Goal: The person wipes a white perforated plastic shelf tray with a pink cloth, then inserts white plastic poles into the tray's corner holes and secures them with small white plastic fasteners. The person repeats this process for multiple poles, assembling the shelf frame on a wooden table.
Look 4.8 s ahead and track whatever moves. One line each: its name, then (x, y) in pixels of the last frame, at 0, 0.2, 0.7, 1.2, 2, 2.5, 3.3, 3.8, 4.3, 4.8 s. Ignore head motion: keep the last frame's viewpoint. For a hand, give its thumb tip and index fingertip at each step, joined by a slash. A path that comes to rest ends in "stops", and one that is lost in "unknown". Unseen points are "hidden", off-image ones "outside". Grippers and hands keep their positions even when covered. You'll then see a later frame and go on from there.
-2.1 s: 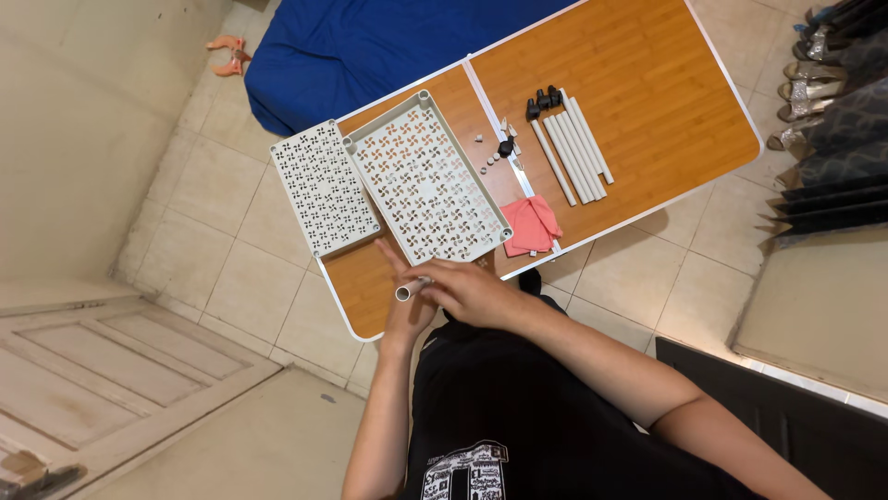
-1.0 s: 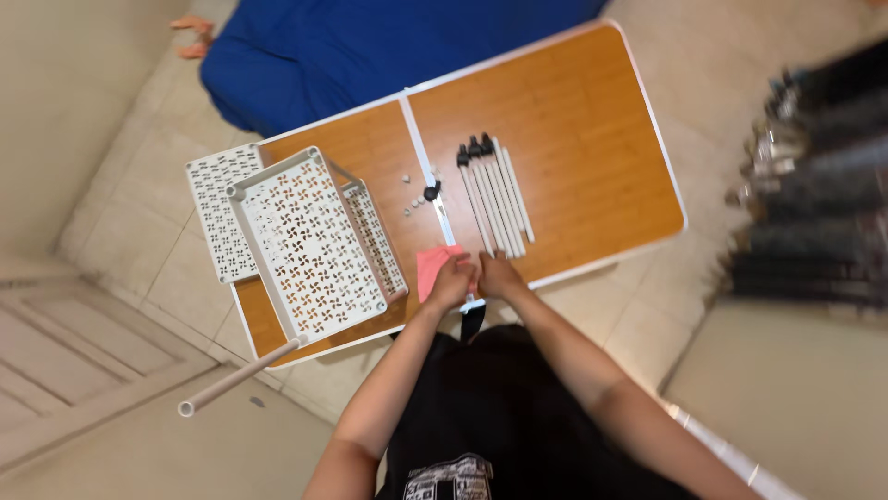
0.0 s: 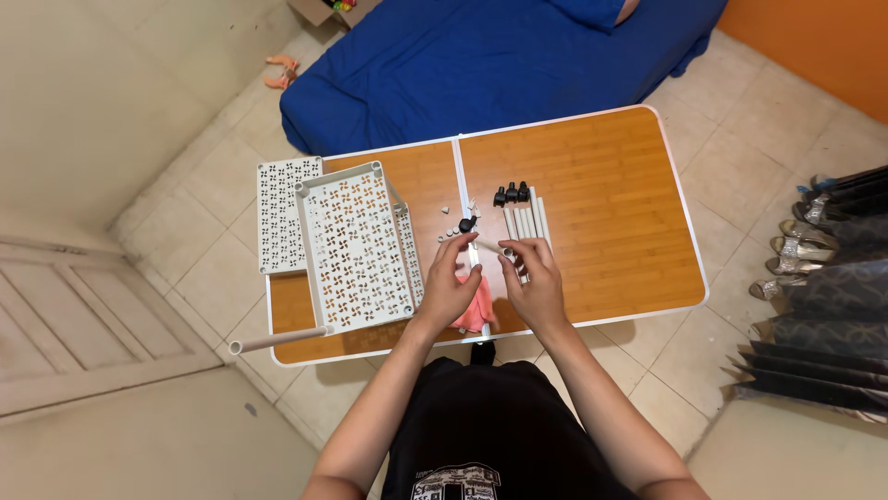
white plastic pole: (490, 247) (459, 265) (366, 293) (386, 283) (409, 293) (402, 311) (392, 310) (379, 310) (345, 317) (371, 310)
left hand: (478, 269)/(474, 236) (461, 284)/(459, 244) (369, 314)/(379, 293) (369, 323)/(374, 302) (406, 316)/(402, 292) (409, 318)/(402, 303) stops
right hand: (502, 259)/(502, 244) (469, 261)/(474, 244) (359, 300)/(350, 281) (357, 305)/(350, 286) (400, 305)/(392, 291) (397, 322)/(390, 308) (385, 318)/(373, 302) (378, 317)/(380, 309) (343, 316)/(346, 329) (384, 301)/(402, 318)

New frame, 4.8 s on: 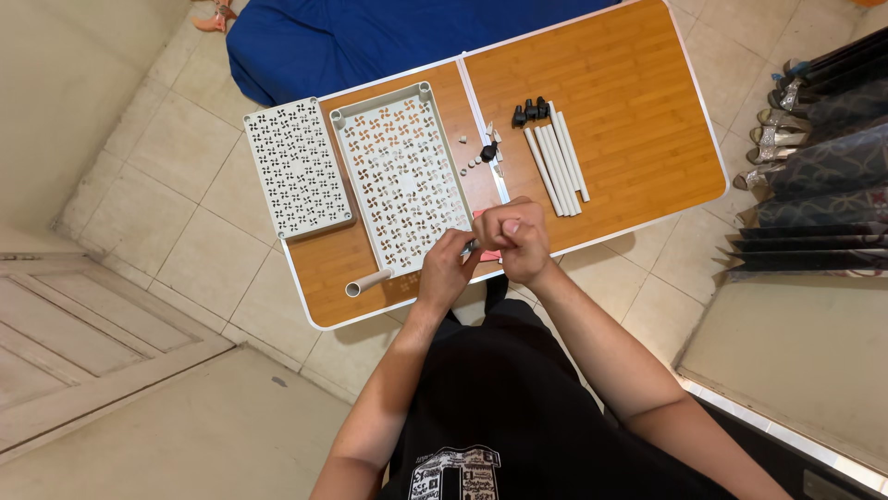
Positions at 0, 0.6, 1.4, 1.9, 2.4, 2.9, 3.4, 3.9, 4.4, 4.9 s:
right hand: (508, 224)/(515, 243) (491, 216)/(488, 237) (500, 227)/(509, 247) (491, 219)/(493, 245) (472, 236)/(494, 252) (478, 219)/(498, 248) (490, 196)/(493, 234) (481, 229)/(478, 258) (487, 223)/(496, 242) (507, 224)/(494, 248)

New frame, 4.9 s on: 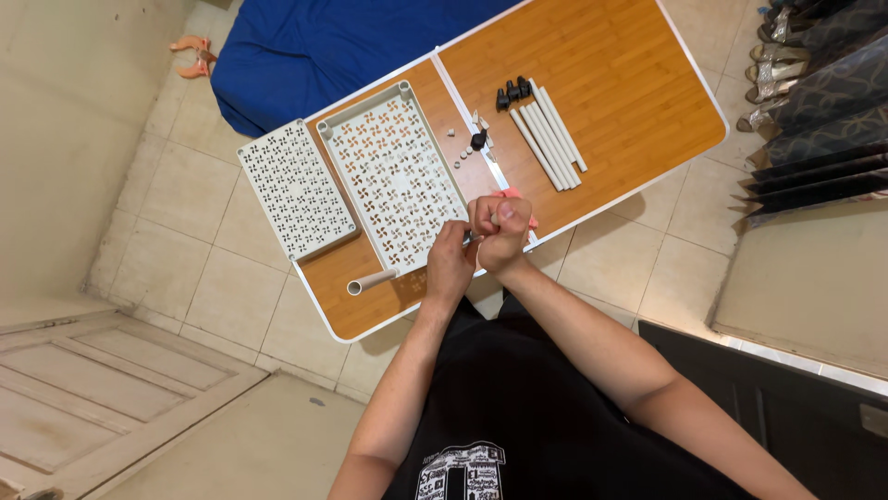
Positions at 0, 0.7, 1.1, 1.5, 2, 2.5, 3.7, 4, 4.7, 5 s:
white perforated shelf rack: (394, 179) (393, 180) (397, 180) (400, 177) (406, 175) (403, 173) (401, 177) (398, 175) (409, 179) (418, 177)
pink cloth: (522, 212) (522, 212) (522, 212) (522, 212) (522, 212) (522, 212) (522, 212) (522, 212) (522, 212) (608, 142)
left hand: (477, 242)/(471, 230) (484, 233)/(478, 227) (478, 239)/(475, 232) (481, 239)/(475, 230) (487, 239)/(483, 229) (487, 238)/(483, 221) (483, 239)/(477, 234) (481, 236)/(468, 235) (490, 235)/(478, 223) (504, 226)/(485, 219)
right hand: (501, 206)/(494, 234) (462, 208)/(490, 233) (470, 197)/(485, 239) (471, 198)/(479, 233) (477, 225)/(495, 232) (478, 209)/(485, 236) (497, 222)/(487, 239) (494, 221)/(474, 238) (523, 234)/(529, 232) (525, 246)/(517, 224)

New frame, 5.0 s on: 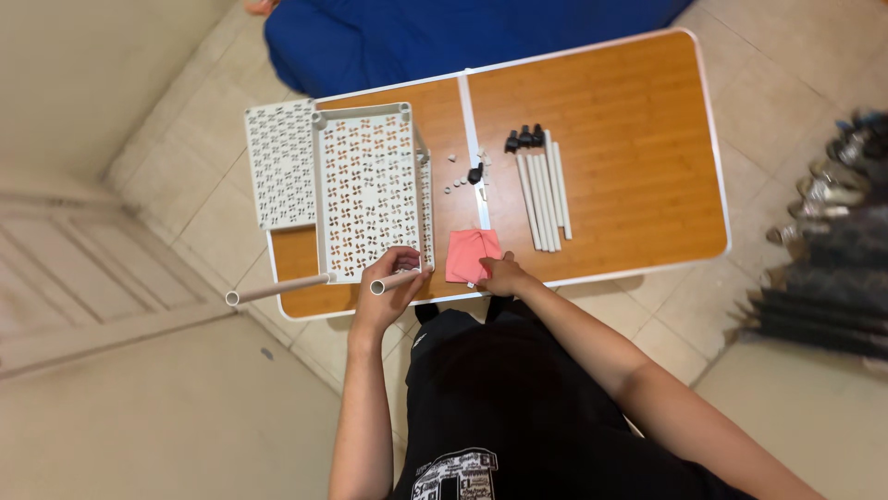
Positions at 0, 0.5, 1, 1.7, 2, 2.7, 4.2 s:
white perforated shelf rack: (368, 194) (375, 197) (334, 189) (334, 189) (334, 189) (354, 192) (358, 196)
white plastic pole: (395, 282) (395, 282) (387, 278) (374, 271) (377, 271) (381, 273) (365, 288)
white plastic pole: (279, 289) (279, 289) (279, 289) (279, 289) (279, 289) (279, 289) (314, 255)
pink cloth: (472, 256) (480, 265) (255, 284) (312, 286) (343, 276) (349, 282) (260, 287)
left hand: (430, 270)/(417, 257) (429, 283)/(416, 266) (384, 296)/(336, 222) (381, 280)/(392, 262) (390, 267)/(398, 257) (380, 287)/(369, 239) (314, 277)/(312, 252)
right hand: (479, 285)/(482, 260) (490, 249)/(482, 240) (374, 289)/(356, 251) (397, 266)/(401, 254) (398, 261)/(395, 256) (393, 292)/(384, 262) (315, 280)/(329, 239)

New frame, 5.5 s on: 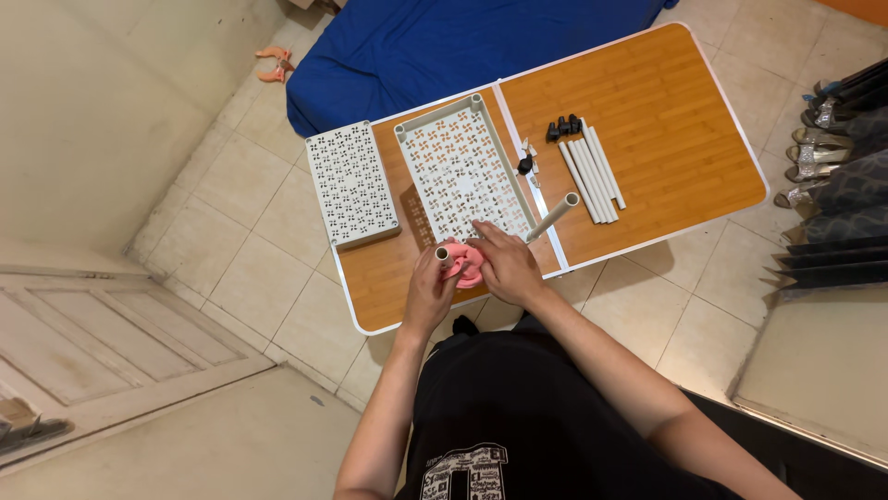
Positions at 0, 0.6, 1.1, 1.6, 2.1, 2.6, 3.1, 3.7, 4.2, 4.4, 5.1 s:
white plastic pole: (443, 257) (439, 261) (437, 257) (439, 256) (439, 255) (439, 256) (440, 261) (440, 258) (443, 258) (442, 257) (462, 272)
pink cloth: (463, 264) (472, 271) (471, 272) (473, 272) (469, 272) (470, 272) (471, 275) (469, 275) (474, 267) (473, 267) (444, 243)
left hand: (463, 264)/(462, 251) (455, 256)/(452, 241) (459, 261)/(454, 257) (454, 257)/(456, 242) (456, 268)/(454, 256) (452, 266)/(448, 254) (452, 273)/(448, 256) (457, 272)/(451, 262) (453, 265)/(447, 246) (454, 264)/(447, 246) (408, 243)/(406, 224)
right hand: (484, 259)/(471, 240) (483, 259)/(465, 239) (476, 270)/(468, 242) (474, 267)/(463, 239) (472, 278)/(466, 241) (470, 280)/(463, 241) (470, 287)/(460, 247) (479, 276)/(464, 241) (468, 284)/(460, 238) (465, 281)/(461, 242) (468, 271)/(469, 241)

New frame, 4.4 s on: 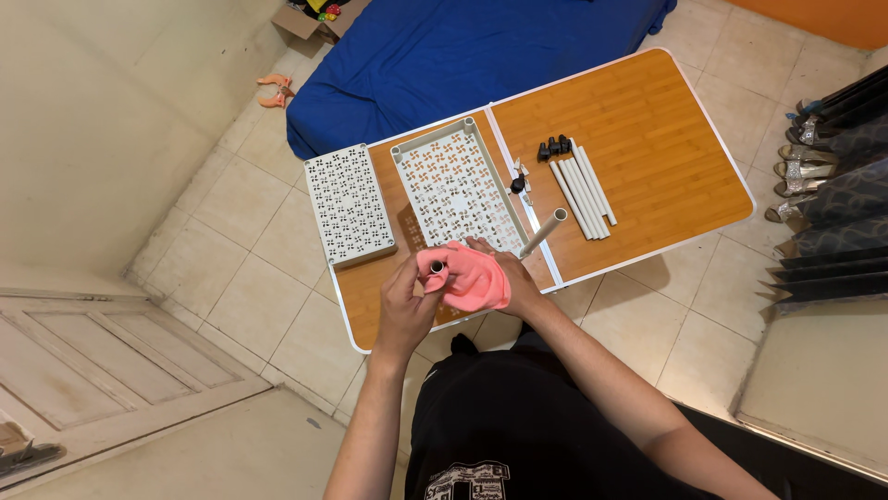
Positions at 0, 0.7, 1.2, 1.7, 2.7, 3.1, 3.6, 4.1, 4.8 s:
white perforated shelf rack: (455, 199) (454, 195) (448, 208) (448, 214) (438, 235) (444, 230) (448, 232) (451, 235) (442, 241)
white plastic pole: (437, 268) (456, 285) (472, 299) stops
pink cloth: (468, 278) (439, 254) (465, 236) (468, 233) (424, 187) (447, 205) (444, 208) (439, 232) (463, 191)
left hand: (448, 275)/(442, 258) (404, 253)/(401, 235) (454, 252)/(438, 239) (480, 267)/(474, 227) (447, 211)/(440, 184) (460, 236)/(462, 206) (446, 237)/(456, 208) (448, 262)/(449, 232) (461, 210)/(484, 196)
right hand: (460, 294)/(456, 256) (463, 284)/(464, 254) (486, 263)/(483, 245) (490, 266)/(484, 246) (492, 296)/(464, 277) (481, 286)/(471, 269) (492, 275)/(483, 267) (498, 274)/(486, 268) (487, 283)/(488, 286)

